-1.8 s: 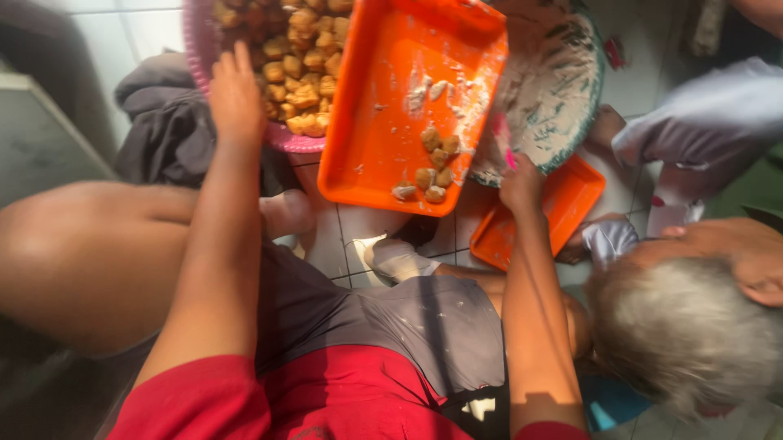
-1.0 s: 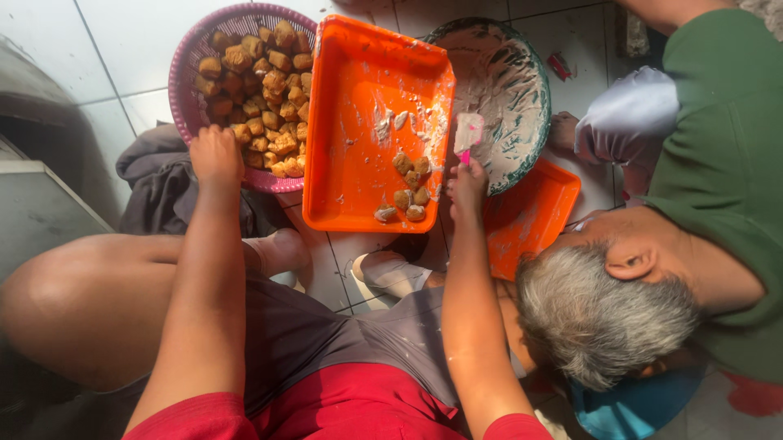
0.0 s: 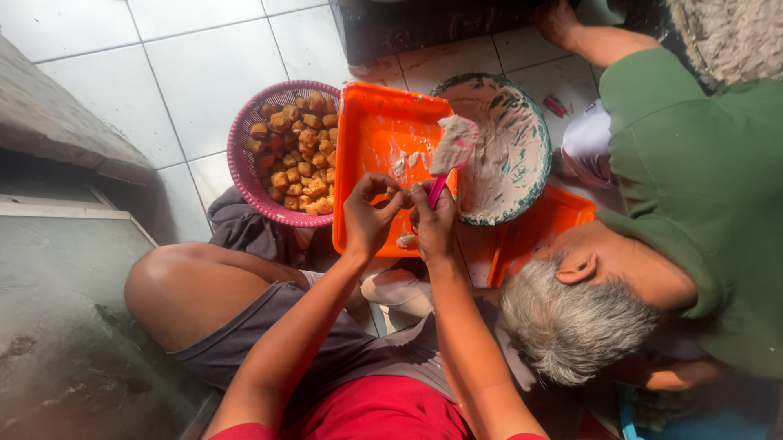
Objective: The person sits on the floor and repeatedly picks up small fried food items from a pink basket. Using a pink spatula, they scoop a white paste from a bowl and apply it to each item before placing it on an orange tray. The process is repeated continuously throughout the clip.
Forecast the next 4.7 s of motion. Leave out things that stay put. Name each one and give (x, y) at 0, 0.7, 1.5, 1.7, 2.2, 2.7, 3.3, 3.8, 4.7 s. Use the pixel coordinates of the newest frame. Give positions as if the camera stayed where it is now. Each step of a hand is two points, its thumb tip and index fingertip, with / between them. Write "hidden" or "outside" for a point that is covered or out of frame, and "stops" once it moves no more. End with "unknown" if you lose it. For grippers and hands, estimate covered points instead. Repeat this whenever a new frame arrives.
pink spatula: (450, 154) (452, 149) (453, 185) (455, 190) (501, 191) (507, 192) (492, 191) (474, 187) (490, 181)
fried tofu piece: (394, 193) (398, 181) (430, 180) (428, 175) (343, 165) (302, 163) (413, 179) (432, 171) (432, 171)
left hand: (400, 195)/(392, 188) (398, 178)/(400, 178) (413, 197)/(425, 154) (428, 196)/(425, 158) (350, 173)/(341, 159) (307, 168)/(298, 158) (415, 189)/(411, 172) (289, 178)/(273, 157) (298, 160)/(291, 152)
right hand: (415, 187)/(418, 188) (426, 191)/(423, 188) (466, 214)/(463, 209) (465, 216)/(472, 213) (499, 220)/(479, 220) (509, 219)/(493, 218) (489, 221)/(479, 217) (485, 209)/(485, 202) (489, 209)/(485, 207)

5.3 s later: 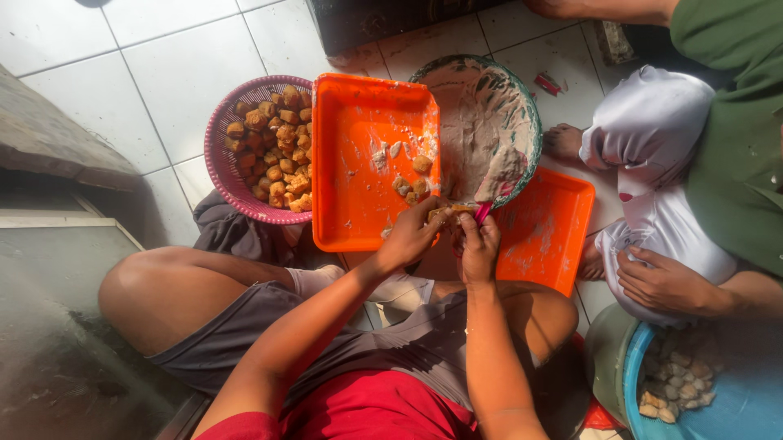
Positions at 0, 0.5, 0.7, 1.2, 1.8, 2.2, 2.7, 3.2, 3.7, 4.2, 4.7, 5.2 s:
pink spatula: (498, 181) (463, 184) (459, 182) (476, 184) (461, 195) (490, 195) (513, 198) (497, 176) (461, 193) (473, 180) (502, 169) (492, 172)
fried tofu piece: (450, 213) (433, 170) (445, 185) (454, 193) (397, 169) (400, 206) stops
fried tofu piece: hidden hidden hidden hidden hidden hidden hidden hidden hidden (252, 157) (459, 198) (450, 197)
left hand: (448, 211)/(447, 210) (433, 167)/(432, 171) (443, 178)/(449, 165) (450, 202)/(459, 159) (405, 184)/(399, 166) (400, 212)/(395, 196) (291, 165)/(279, 151) (287, 200)/(279, 192) (284, 196)/(280, 192) (261, 159)/(259, 151) (461, 197)/(453, 190) (446, 191)/(449, 194)
right hand: (463, 214)/(462, 211) (471, 215)/(444, 218) (462, 216)/(444, 215) (482, 214)/(475, 209) (470, 223)/(470, 220) (488, 228)/(473, 227) (506, 224)/(488, 221) (490, 202)/(483, 199) (475, 194)/(476, 199) (492, 198)/(486, 199) (468, 208)/(470, 205) (474, 207)/(464, 208)

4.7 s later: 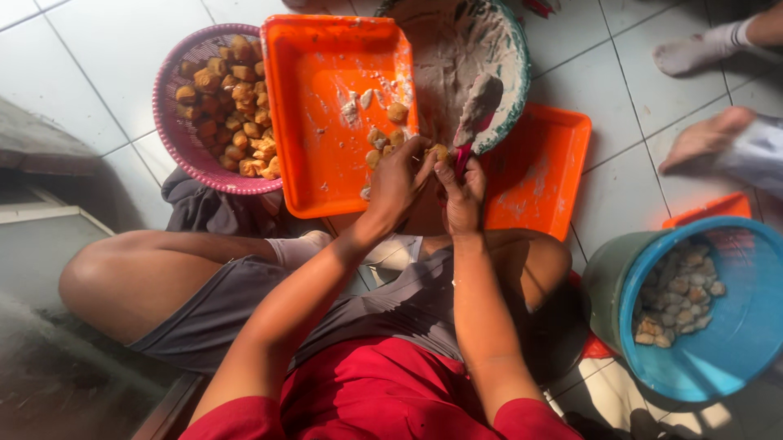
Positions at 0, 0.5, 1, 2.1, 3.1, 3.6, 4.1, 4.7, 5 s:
pink spatula: (477, 117) (465, 121) (444, 143) (447, 150) (475, 152) (468, 126) (437, 156) (486, 133) (471, 126)
fried tofu piece: (438, 154) (428, 154) (426, 139) (407, 129) (371, 145) (381, 145) stops
left hand: (435, 152)/(427, 145) (419, 147)/(424, 150) (417, 139)/(428, 126) (418, 145)/(416, 123) (384, 148)/(366, 139) (262, 149)/(246, 132) (273, 178)/(265, 170) (256, 164)/(248, 160) (296, 130)/(280, 119)
right hand: (444, 164)/(446, 160) (449, 162)/(440, 164) (446, 178)/(437, 172) (462, 178)/(470, 173) (475, 189)/(460, 187) (474, 161)/(472, 152) (452, 159)/(449, 159) (481, 169)/(478, 163) (446, 169)/(448, 170)

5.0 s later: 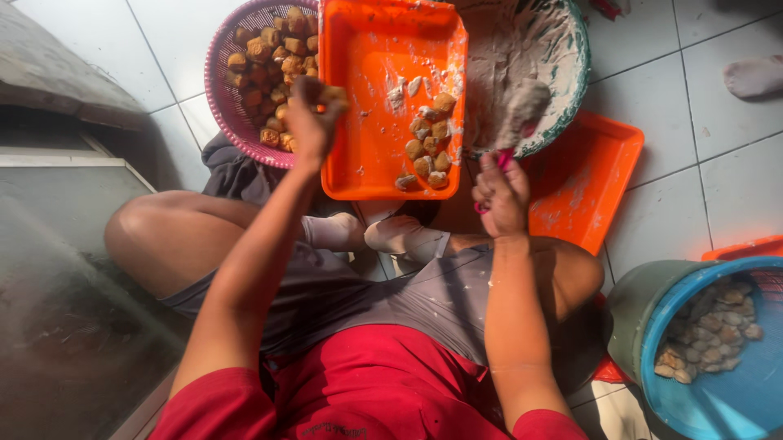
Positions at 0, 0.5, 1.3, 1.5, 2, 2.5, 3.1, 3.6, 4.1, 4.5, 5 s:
pink spatula: (521, 119) (507, 100) (468, 121) (474, 121) (488, 125) (464, 133) (542, 149) (510, 114) (479, 146) (491, 127) (496, 121)
fried tofu piece: (332, 97) (451, 141) (450, 128) (450, 129) (431, 100) (437, 112) (415, 114) (425, 120) stops
left hand: (336, 103)/(321, 91) (441, 142)/(443, 139) (440, 141)/(456, 103) (445, 151)/(459, 101) (429, 115)/(428, 86) (437, 129)/(445, 98) (421, 117)/(412, 108) (320, 78)/(316, 70) (301, 144)/(291, 138) (305, 136)/(296, 122) (283, 131)/(274, 122)
right hand: (488, 161)/(489, 162) (463, 147)/(462, 144) (473, 162)/(466, 152) (481, 155)/(476, 150) (496, 159)/(495, 155) (476, 169)/(463, 169) (536, 181)/(507, 182) (519, 148)/(514, 141) (500, 154)/(489, 148) (507, 151)/(501, 148) (485, 143)/(485, 145)

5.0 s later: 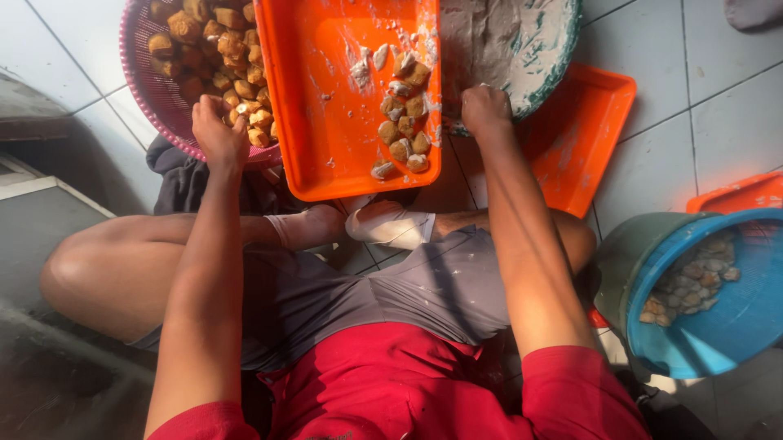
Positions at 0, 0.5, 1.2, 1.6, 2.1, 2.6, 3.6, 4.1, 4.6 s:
pink spatula: (486, 80) (494, 75) (514, 74) (475, 106) (499, 114) (442, 136) (554, 118) (466, 88) (459, 107)
fried tofu piece: (232, 117) (347, 93) (465, 136) (461, 134) (475, 127) (426, 163) (415, 47) (402, 24) (402, 24)
left hand: (236, 115)/(222, 106) (350, 90)/(333, 87) (450, 120)/(448, 122) (461, 127)/(457, 91) (467, 137)/(466, 85) (432, 127)/(442, 93) (409, 53)/(393, 29) (179, 82)/(164, 68) (232, 114)/(217, 99)
right hand: (471, 100)/(470, 101) (504, 116)/(497, 118) (483, 139)/(475, 141) (488, 159)/(468, 150) (510, 157)/(516, 146) (496, 173)/(501, 162) (547, 165)/(521, 162) (492, 104)/(489, 98) (470, 112)/(464, 105)

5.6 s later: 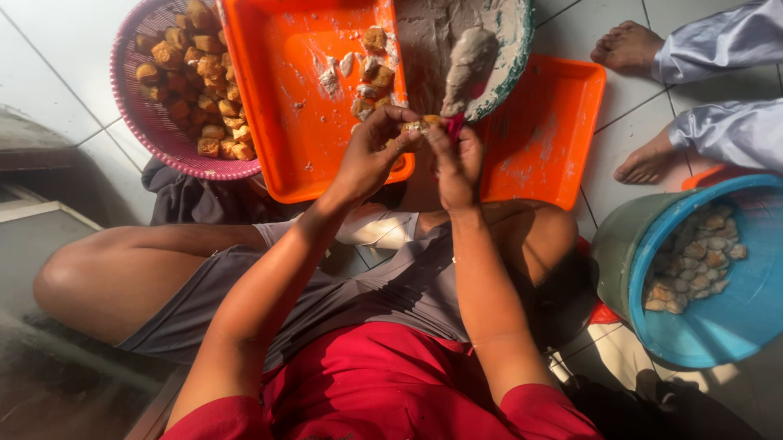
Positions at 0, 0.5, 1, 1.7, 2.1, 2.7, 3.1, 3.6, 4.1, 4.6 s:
pink spatula: (465, 78) (459, 87) (439, 104) (457, 106) (428, 117) (489, 116) (457, 83) (440, 126) (498, 79) (480, 78)
fried tofu piece: (426, 125) (414, 113) (411, 105) (394, 92) (401, 106) (370, 31) (370, 22) (370, 9) outside outside
left hand: (415, 133)/(415, 120) (405, 105)/(409, 111) (416, 123)/(419, 84) (394, 98)/(394, 70) (403, 111)/(399, 85) (373, 42)/(360, 38) (212, 97)/(196, 82) (249, 152)/(242, 152) (254, 143)/(248, 137) (255, 91)/(246, 82)
right hand: (434, 130)/(434, 129) (444, 132)/(432, 141) (457, 142)/(447, 138) (467, 140)/(468, 140) (446, 152)/(431, 154) (492, 149)/(466, 161) (475, 113)/(471, 104) (463, 130)/(457, 127) (495, 112)/(490, 111) (455, 129)/(457, 135)

